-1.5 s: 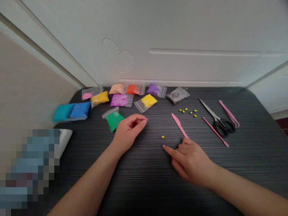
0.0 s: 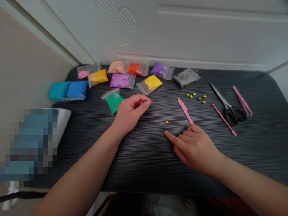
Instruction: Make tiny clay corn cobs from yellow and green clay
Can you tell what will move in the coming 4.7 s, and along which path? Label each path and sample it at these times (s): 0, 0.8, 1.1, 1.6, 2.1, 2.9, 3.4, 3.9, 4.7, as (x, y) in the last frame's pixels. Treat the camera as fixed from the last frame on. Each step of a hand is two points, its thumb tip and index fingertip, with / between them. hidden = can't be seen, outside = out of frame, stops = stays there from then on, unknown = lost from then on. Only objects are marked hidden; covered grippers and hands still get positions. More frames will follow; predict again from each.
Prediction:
small green clay piece: hidden (168, 128) (167, 131) hidden hidden hidden hidden (166, 129) (165, 135)
right hand: (174, 148)/(165, 135) (177, 139)/(169, 129) (176, 141)/(168, 131) (173, 147)/(165, 136) (174, 145)/(165, 134) (173, 147)/(164, 136) (173, 145)/(165, 134) (174, 142)/(168, 130) (171, 154)/(161, 142)

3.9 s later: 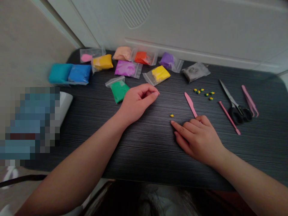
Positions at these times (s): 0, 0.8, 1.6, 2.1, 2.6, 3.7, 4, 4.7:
small green clay piece: (171, 122) (169, 128) (169, 128) (169, 129) hidden hidden (170, 124) (170, 124)
right hand: (178, 135)/(172, 124) (174, 147)/(165, 135) (175, 143)/(167, 131) (175, 145)/(166, 134) (176, 141)/(169, 129) (176, 138)/(169, 125) (179, 136)/(173, 125) (177, 137)/(171, 127)

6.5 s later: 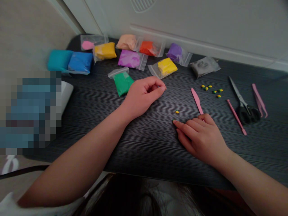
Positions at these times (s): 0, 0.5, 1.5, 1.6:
right hand: (180, 133)/(174, 123) (181, 133)/(175, 123) (189, 124)/(188, 123) (194, 120)/(192, 120)

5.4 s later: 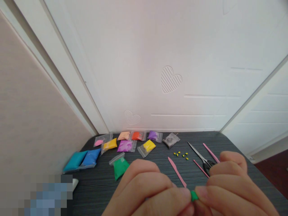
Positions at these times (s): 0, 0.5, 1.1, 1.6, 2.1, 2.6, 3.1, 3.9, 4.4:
small green clay piece: (194, 196) (187, 195) (179, 193) (180, 186) (180, 180) (178, 175) (177, 176) (177, 177) (177, 178)

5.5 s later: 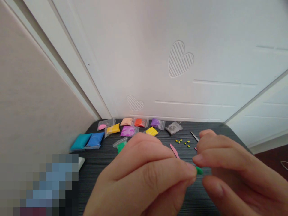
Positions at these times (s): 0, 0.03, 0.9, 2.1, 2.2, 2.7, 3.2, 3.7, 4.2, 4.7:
small green clay piece: (199, 171) (199, 171) (202, 176) (194, 164) (188, 158) (188, 156) (185, 155) (185, 154) (187, 153) (189, 153)
left hand: (190, 182)/(197, 173) (189, 180)/(196, 173) (194, 180)/(209, 176) (189, 163)/(195, 166) (184, 157)/(188, 159) (186, 154)/(185, 157) (183, 153)/(184, 153) (180, 151)/(185, 153) (180, 148)/(181, 153) (183, 154)/(191, 147)
right hand: (210, 188)/(197, 163) (210, 189)/(196, 164) (210, 189)/(202, 173) (216, 179)/(202, 158) (214, 173)/(205, 151) (184, 164)/(189, 153) (182, 163)/(187, 152) (183, 164)/(188, 154) (188, 158)/(182, 152) (190, 162)/(194, 155)

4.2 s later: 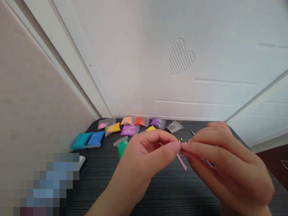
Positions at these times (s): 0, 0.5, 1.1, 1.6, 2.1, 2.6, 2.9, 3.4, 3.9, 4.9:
small green clay piece: (188, 150) (190, 149) (193, 153) (194, 154) (193, 155) (174, 158) (167, 173) (168, 170) stops
left hand: (181, 145)/(182, 149) (184, 150)/(192, 144) (186, 157)/(193, 156) (186, 157)/(192, 156) (187, 156)/(192, 155) (161, 146)/(163, 144) (160, 162)/(163, 162) (162, 165)/(163, 164) stops
right hand: (189, 155)/(183, 149) (191, 159)/(195, 151) (194, 157)/(195, 151) (195, 158)/(195, 152) (194, 158)/(194, 158) (179, 161)/(176, 161) (172, 175)/(169, 174) (173, 175)/(169, 169) (172, 172)/(168, 168) (172, 172)/(169, 170)

